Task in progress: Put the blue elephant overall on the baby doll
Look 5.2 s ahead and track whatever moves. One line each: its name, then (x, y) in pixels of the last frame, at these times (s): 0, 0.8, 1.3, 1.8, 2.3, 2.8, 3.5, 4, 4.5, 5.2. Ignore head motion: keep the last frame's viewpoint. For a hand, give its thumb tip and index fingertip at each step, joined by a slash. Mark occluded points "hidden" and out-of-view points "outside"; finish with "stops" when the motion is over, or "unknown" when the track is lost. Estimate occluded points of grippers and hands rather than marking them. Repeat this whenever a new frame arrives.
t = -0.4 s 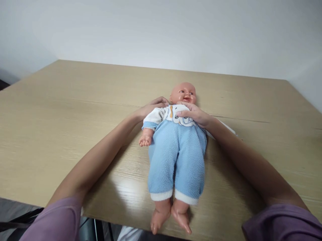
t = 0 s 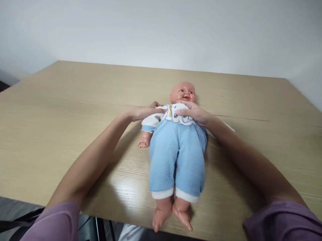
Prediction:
left hand: (168, 112)/(161, 111) (151, 129)/(151, 116) (153, 111)/(153, 105) (203, 118)/(202, 116) (206, 123)/(208, 117) (199, 112)/(190, 114) (198, 110)/(189, 113) (197, 107)/(191, 110) (195, 111)/(194, 106) (194, 107)/(192, 106)
right hand: (174, 116)/(173, 111) (183, 119)/(193, 116) (221, 139)/(225, 126) (227, 141)/(233, 126) (203, 118)/(209, 105) (211, 117)/(205, 122) (203, 108)/(200, 115) unknown

